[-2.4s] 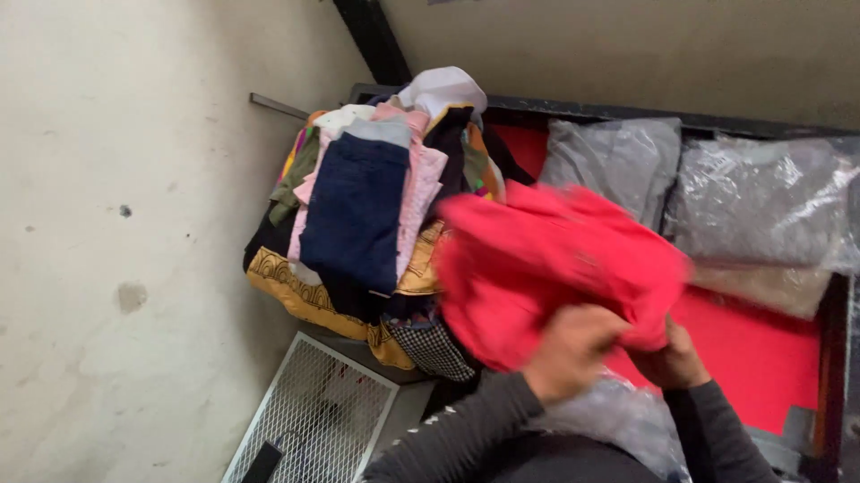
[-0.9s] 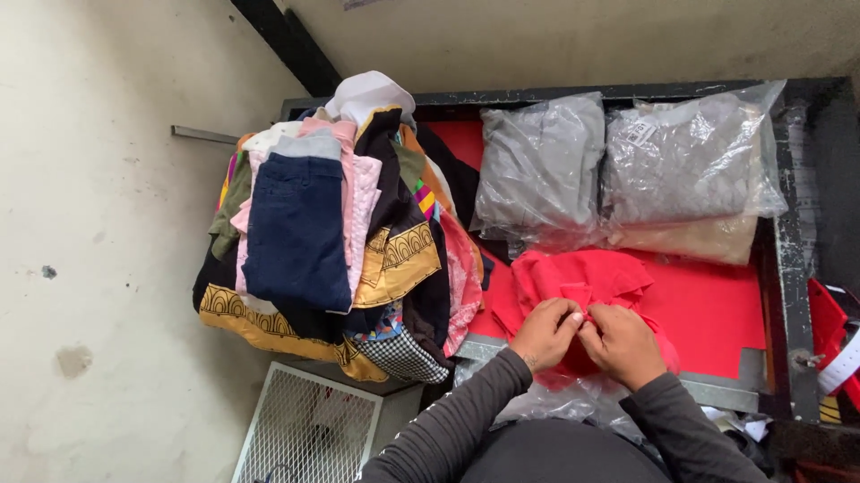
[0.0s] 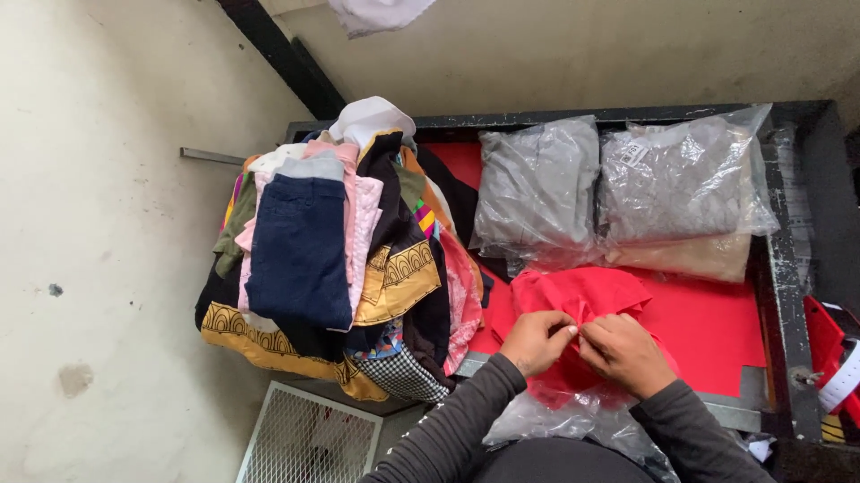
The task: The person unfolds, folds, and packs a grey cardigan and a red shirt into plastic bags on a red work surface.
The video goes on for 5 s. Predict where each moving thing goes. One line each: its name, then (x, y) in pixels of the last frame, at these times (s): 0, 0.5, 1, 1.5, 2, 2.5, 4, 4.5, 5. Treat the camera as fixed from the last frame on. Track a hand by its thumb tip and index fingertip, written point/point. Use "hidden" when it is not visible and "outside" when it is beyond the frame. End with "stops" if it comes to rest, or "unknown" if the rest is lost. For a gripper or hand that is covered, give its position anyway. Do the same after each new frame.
left hand: (575, 328)/(578, 324) (574, 323)/(577, 324) (573, 314)/(579, 316) (588, 322)/(578, 320) (571, 318)/(574, 317) (548, 310)/(549, 311) (577, 324)/(568, 328) (588, 330)/(588, 340) (562, 317)/(566, 324)
right hand: (577, 340)/(590, 341) (589, 332)/(586, 323) (588, 331)/(586, 327) (598, 304)/(607, 300) (577, 325)/(576, 313) (606, 317)/(598, 308) (621, 316)/(612, 312) (612, 327)/(615, 309) (591, 344)/(584, 338)

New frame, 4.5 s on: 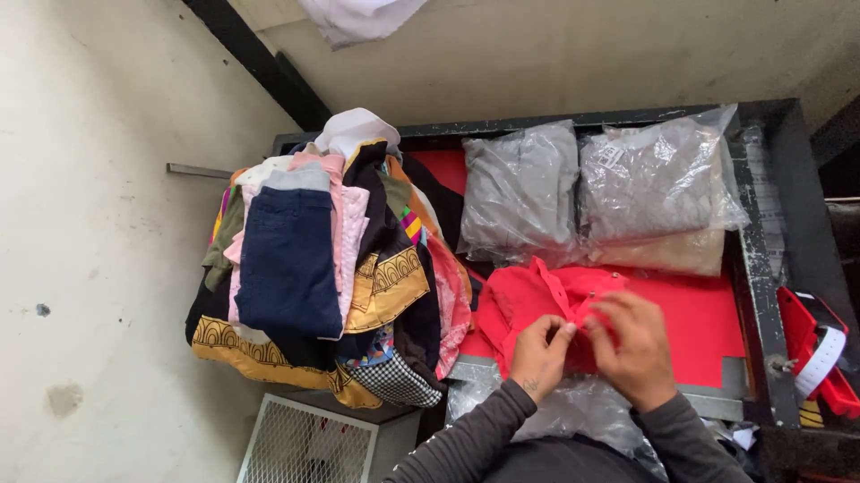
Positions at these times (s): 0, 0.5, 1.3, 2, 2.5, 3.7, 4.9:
red button-up shirt: (558, 309) (558, 307) (551, 304) (565, 308) (565, 301) (558, 321) (574, 329)
left hand: (570, 323)/(571, 334) (546, 313)/(549, 319) (542, 326)/(532, 337) (482, 274)/(480, 267) (448, 284)/(446, 269) (553, 376)/(557, 335) (508, 317)/(498, 273)
right hand: (592, 319)/(594, 302) (573, 338)/(566, 332) (598, 321)/(586, 321) (649, 298)/(649, 292) (662, 329)/(683, 353) (611, 319)/(614, 319) (655, 290)/(641, 274)

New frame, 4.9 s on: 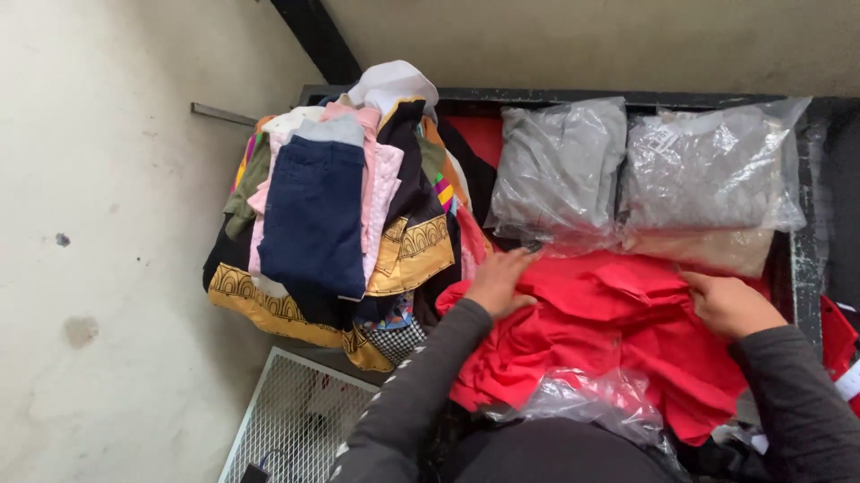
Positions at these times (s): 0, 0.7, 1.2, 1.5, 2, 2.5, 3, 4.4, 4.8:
red button-up shirt: (602, 322) (616, 282) (629, 272) (628, 274) (622, 287) (627, 288) (625, 293) (631, 281) (630, 278)
left hand: (536, 302)/(531, 256) (469, 153)/(438, 147) (542, 317)/(541, 313) (526, 294)/(529, 278) (550, 378)/(550, 358) (490, 356)/(490, 370) (473, 261)/(473, 257) (478, 279)/(475, 278) (459, 292)/(447, 275)
right hand: (692, 292)/(678, 274) (759, 181)/(814, 140) (656, 313)/(657, 305) (605, 311)/(615, 288) (587, 391)/(578, 380) (754, 392)/(749, 375) (656, 271)/(670, 234) (659, 351)/(706, 318) (665, 375)/(695, 334)

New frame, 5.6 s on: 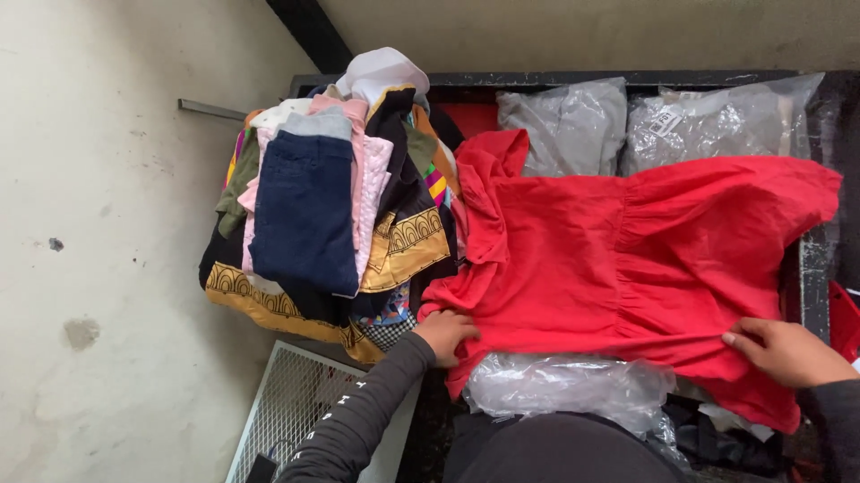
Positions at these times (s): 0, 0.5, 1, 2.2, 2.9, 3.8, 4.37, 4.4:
red button-up shirt: (632, 266) (629, 261) (632, 263) (634, 261) (634, 266) (632, 287) (613, 294) (611, 294)
left hand: (460, 351)/(477, 337) (476, 278)/(474, 272) (481, 276)/(472, 274) (463, 269)/(467, 254) (476, 313)/(492, 294) (469, 217)/(479, 199) (449, 218)/(462, 211) (458, 218)/(462, 213)
right hand: (725, 341)/(734, 350) (687, 307)/(693, 283) (494, 309)/(485, 314) (649, 269)/(635, 236) (661, 355)/(653, 325) (731, 228)/(733, 216) (723, 291)/(727, 282) (717, 302)/(718, 286)

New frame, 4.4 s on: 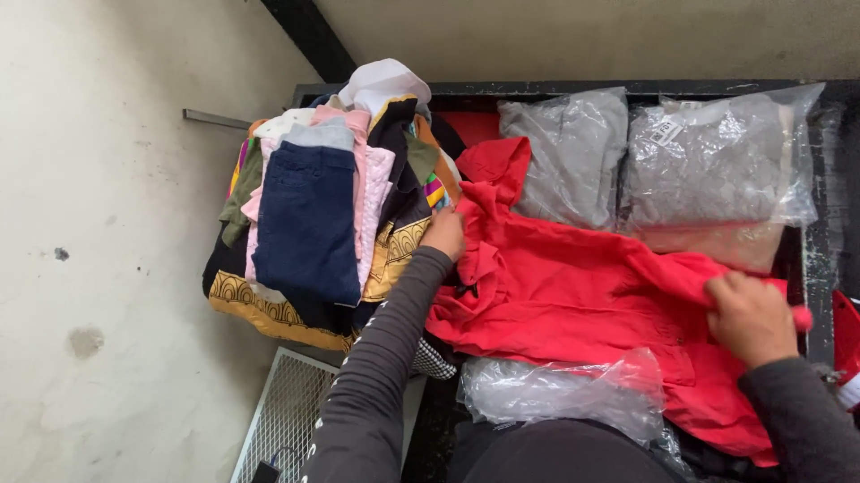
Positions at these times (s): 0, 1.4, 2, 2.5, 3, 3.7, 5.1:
red button-up shirt: (611, 302) (619, 308) (603, 286) (596, 297) (613, 297) (626, 308) (620, 296)
left hand: (458, 226)/(462, 220) (494, 285)/(516, 286) (455, 254)/(466, 237) (490, 274)/(482, 250) (453, 250)/(461, 212) (501, 315)/(493, 280) (498, 288)/(501, 274)
right hand: (718, 310)/(719, 295) (536, 235)/(551, 206) (660, 157)/(670, 150) (706, 294)/(625, 256) (752, 296)/(688, 262) (787, 318)/(730, 288) (655, 297)/(676, 275)

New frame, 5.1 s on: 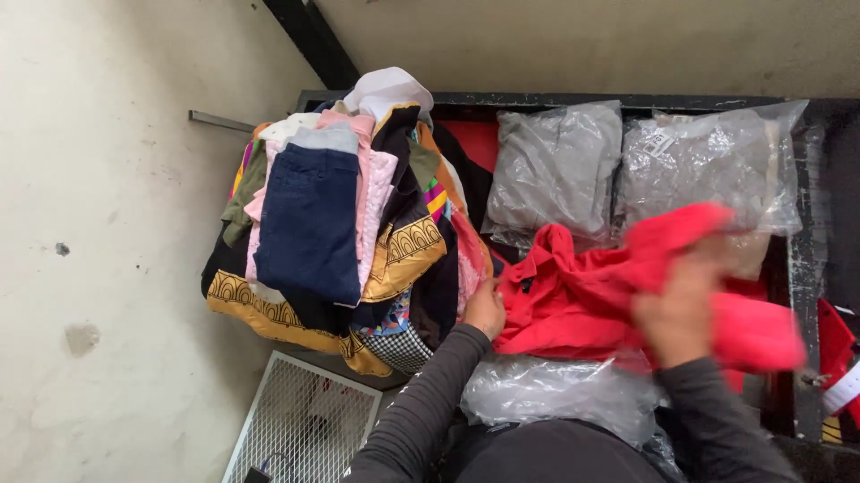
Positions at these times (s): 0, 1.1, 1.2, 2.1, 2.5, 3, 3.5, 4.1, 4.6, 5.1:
red button-up shirt: (618, 302) (600, 300) (601, 302) (600, 299) (602, 306) (590, 301) (592, 301) (587, 290) (585, 305) (588, 308)
left hand: (499, 293)/(502, 279) (541, 267)/(510, 255) (547, 272)/(534, 266) (544, 262)/(536, 251) (565, 240)/(557, 253) (535, 252)/(529, 267) (561, 246)/(546, 243) (530, 232)/(509, 227) (527, 311)/(525, 315) (526, 254)/(525, 253)
right hand: (653, 303)/(673, 281) (581, 354)/(597, 305) (587, 361)/(592, 311) (569, 347)/(558, 322) (642, 313)/(652, 286) (624, 287)/(648, 288) (643, 274)/(640, 257) (635, 268)/(666, 258) (643, 334)/(650, 336) (645, 270)/(646, 267)

